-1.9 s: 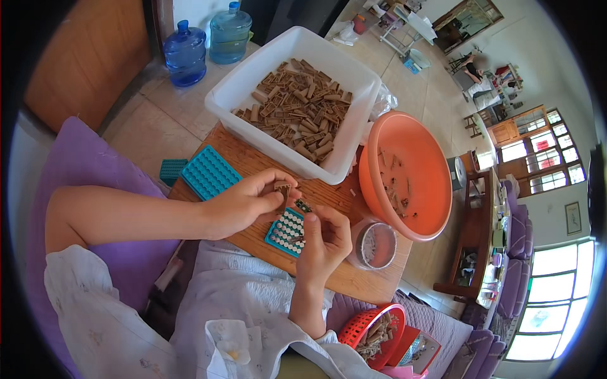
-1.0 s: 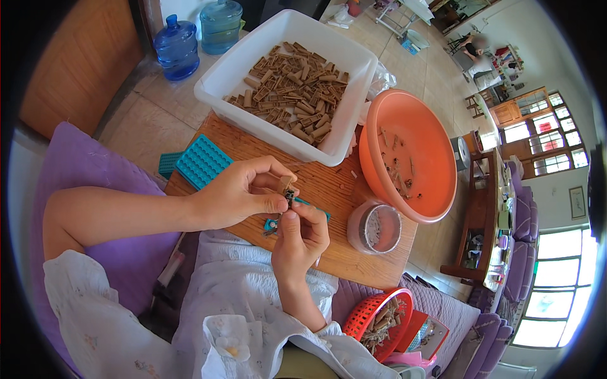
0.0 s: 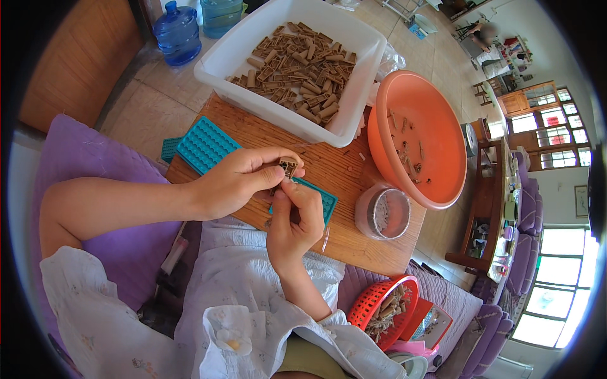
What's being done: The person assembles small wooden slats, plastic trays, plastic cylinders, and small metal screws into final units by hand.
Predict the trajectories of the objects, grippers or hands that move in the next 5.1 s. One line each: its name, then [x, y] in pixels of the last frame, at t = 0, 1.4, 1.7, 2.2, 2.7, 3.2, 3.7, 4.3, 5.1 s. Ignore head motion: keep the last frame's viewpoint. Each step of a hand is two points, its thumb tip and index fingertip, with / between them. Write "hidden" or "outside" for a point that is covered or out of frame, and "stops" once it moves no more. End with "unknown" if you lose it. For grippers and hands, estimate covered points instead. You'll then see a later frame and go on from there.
tan plastic casing half: [287, 168] [278, 148] [278, 155] [287, 163] [286, 181] [277, 183] [278, 191] [291, 193] [277, 202]
left hand: [285, 177]/[302, 170] [281, 137]/[292, 134] [281, 141]/[293, 143] [286, 173]/[296, 167] [292, 186]/[299, 177] [285, 179]/[292, 171] [284, 188]/[291, 181] [286, 208]/[299, 188] [280, 200]/[290, 200]
right hand: [282, 191]/[286, 185] [279, 176]/[296, 156] [277, 180]/[304, 151] [277, 184]/[295, 159] [289, 185]/[291, 173] [324, 191]/[323, 185] [323, 198]/[325, 193] [283, 201]/[296, 199] [325, 212]/[327, 204]

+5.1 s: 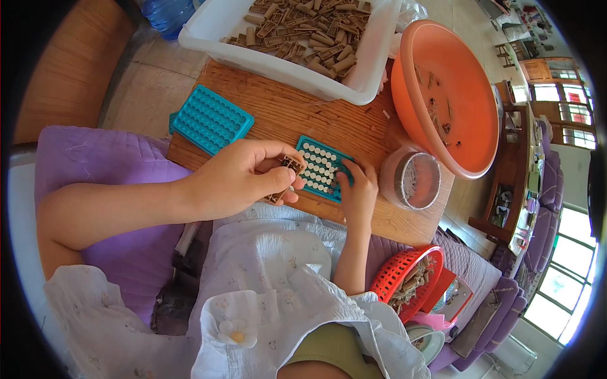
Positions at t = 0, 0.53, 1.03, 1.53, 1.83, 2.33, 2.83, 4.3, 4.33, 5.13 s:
tan plastic casing half: [286, 176] [294, 180] [282, 178] [282, 182] [284, 182] [296, 183] [291, 183] [287, 194] [287, 193] [292, 143]
silver button battery: hidden [317, 180] [290, 175] hidden hidden hidden hidden hidden hidden hidden
silver button battery: hidden hidden hidden hidden [335, 173] [310, 185] [301, 188] hidden hidden hidden
left hand: [289, 174]/[302, 171] [294, 194]/[305, 178] [286, 191]/[293, 181] [285, 183]/[295, 184] [290, 188]/[296, 186] [291, 197]/[301, 181] [291, 197]/[298, 181] [291, 205]/[297, 193] [291, 204]/[297, 192] [285, 149]/[299, 135]
right hand: [346, 175]/[348, 166] [322, 182]/[326, 177] [288, 185]/[293, 178] [343, 179]/[345, 169] [343, 178]/[344, 173] [304, 190]/[312, 185] [302, 190]/[306, 190] [305, 27]/[303, 24] [300, 31]/[297, 27] [341, 72]/[342, 46]

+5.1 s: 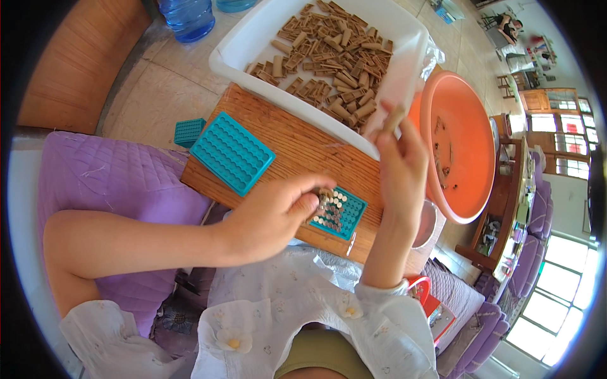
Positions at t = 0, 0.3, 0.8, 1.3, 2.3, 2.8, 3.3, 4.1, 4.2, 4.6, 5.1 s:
tan plastic casing half: [322, 199] [342, 189] [343, 195] [327, 201] [302, 203] [322, 205] [321, 210] [320, 217] [319, 219] [302, 228] [293, 243]
tan plastic casing half: [392, 120] [352, 203] [345, 193] [333, 202] [305, 204] [326, 207] [324, 212] [324, 219] [323, 221] [304, 230] [295, 246]
small metal screw: hidden hidden hidden hidden hidden [422, 214] [348, 207] [345, 210] [341, 212] [316, 218] [309, 233]
left hand: [317, 205]/[328, 191] [336, 196]/[353, 176] [339, 208]/[349, 183] [333, 218]/[340, 198] [315, 182]/[313, 196] [327, 191]/[337, 190] [324, 190]/[335, 200] [331, 199]/[334, 210] [328, 202]/[332, 213] [310, 212]/[313, 223] [302, 226]/[305, 238]
right hand: [373, 135]/[377, 108] [340, 218]/[347, 194] [326, 210]/[335, 197] [290, 203]/[292, 200] [405, 215]/[407, 213] [426, 217]/[425, 211] [352, 210]/[361, 197] [350, 215]/[358, 206] [348, 215]/[354, 206] [327, 221]/[328, 215] [315, 237]/[316, 228]

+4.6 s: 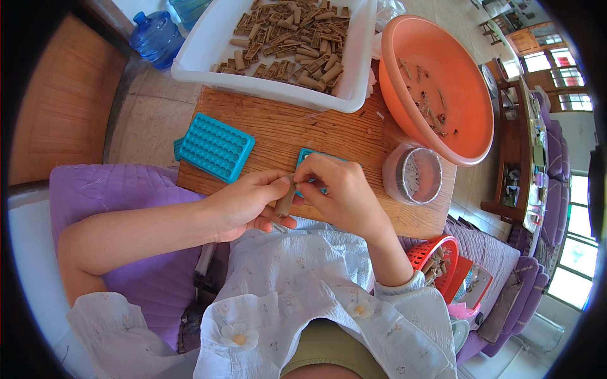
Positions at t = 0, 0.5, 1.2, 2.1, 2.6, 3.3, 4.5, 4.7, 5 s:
tan plastic casing half: [285, 198] [282, 217] [289, 232] [282, 194] hidden hidden hidden hidden hidden
tan plastic casing half: [287, 200] [285, 219] [291, 235] [285, 196] hidden hidden hidden hidden hidden
small green circuit module: hidden hidden hidden hidden hidden hidden [473, 176] [441, 182] [390, 188]
small metal screw: [293, 183] [293, 202] [309, 224] hidden hidden hidden hidden hidden hidden
left hand: [287, 179]/[296, 191] [286, 196]/[295, 210] [299, 213]/[307, 221] [291, 178]/[293, 187] [290, 128]/[298, 117] [302, 63]/[310, 63] [346, 167]/[350, 160] [352, 161]/[353, 154] [347, 154]/[351, 157]
right hand: [306, 184]/[304, 177] [301, 205]/[300, 196] [307, 234]/[300, 216] [301, 193]/[305, 183] [459, 252]/[462, 246] [459, 133]/[457, 127] [470, 181]/[474, 174] [440, 189]/[444, 183] [391, 198]/[397, 189]

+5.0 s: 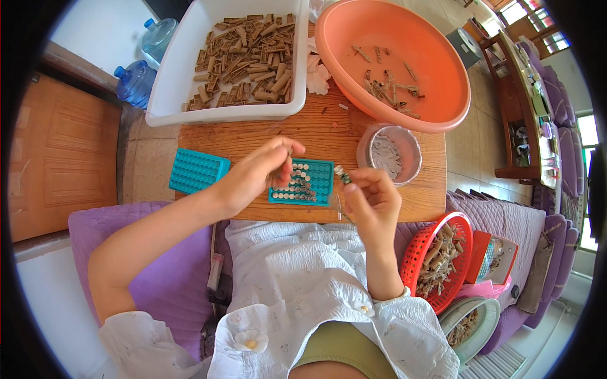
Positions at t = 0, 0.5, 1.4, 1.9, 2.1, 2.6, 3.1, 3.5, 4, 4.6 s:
tan plastic casing half: [305, 163] [267, 197] [272, 201] [260, 190] [250, 168] [250, 169] [250, 167] [248, 161] [282, 171] [260, 193]
small green circuit module: [343, 176] [282, 205] [284, 210] [275, 198] [258, 175] [244, 167] [247, 166] hidden hidden hidden
left hand: [289, 155]/[299, 157] [273, 212]/[281, 183] [274, 226]/[284, 174] [267, 213]/[270, 155] [254, 190]/[260, 137] [238, 164]/[258, 138] [239, 161]/[253, 141] [245, 152]/[260, 138] [275, 187]/[280, 163] [262, 187]/[270, 178]
right hand: [347, 186]/[351, 176] [286, 214]/[292, 209] [283, 219]/[290, 213] [276, 207]/[280, 199] [270, 205]/[261, 185] [267, 198]/[276, 165] [258, 196]/[270, 162] [271, 195]/[276, 152] [273, 188]/[273, 170] [317, 200]/[316, 186]

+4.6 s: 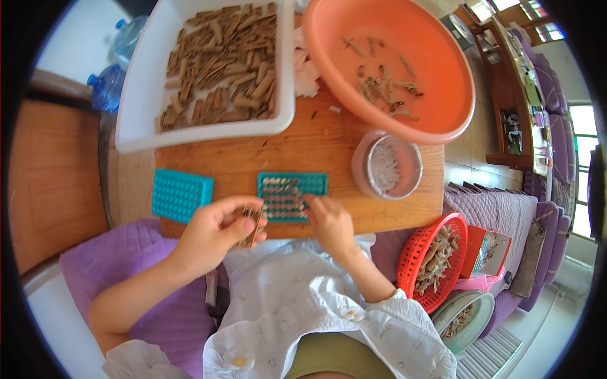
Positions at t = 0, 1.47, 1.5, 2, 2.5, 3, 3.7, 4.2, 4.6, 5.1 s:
tan plastic casing half: [250, 226] [259, 272] [258, 276] [264, 275] [256, 267] [253, 264] [258, 267] [262, 264] [249, 260] [256, 260]
silver button battery: hidden [271, 266] [269, 269] [282, 303] [274, 290] [259, 266] hidden hidden hidden hidden
silver button battery: hidden hidden hidden hidden hidden hidden hidden [291, 247] [257, 253] hidden
left hand: [252, 221]/[259, 205] [259, 275]/[270, 253] [259, 280]/[270, 256] [263, 298]/[272, 261] [258, 289]/[262, 249] [256, 278]/[264, 251] [260, 274]/[269, 258] [264, 281]/[270, 256] [256, 263]/[264, 250] [257, 265]/[268, 253]
right hand: [310, 214]/[309, 200] [270, 268]/[281, 267] [271, 271]/[282, 270] [271, 298]/[285, 313] [269, 293]/[277, 305] [263, 270]/[266, 279] [313, 214]/[314, 197] [295, 248]/[300, 240] [270, 260]/[267, 257] [306, 193]/[304, 181]

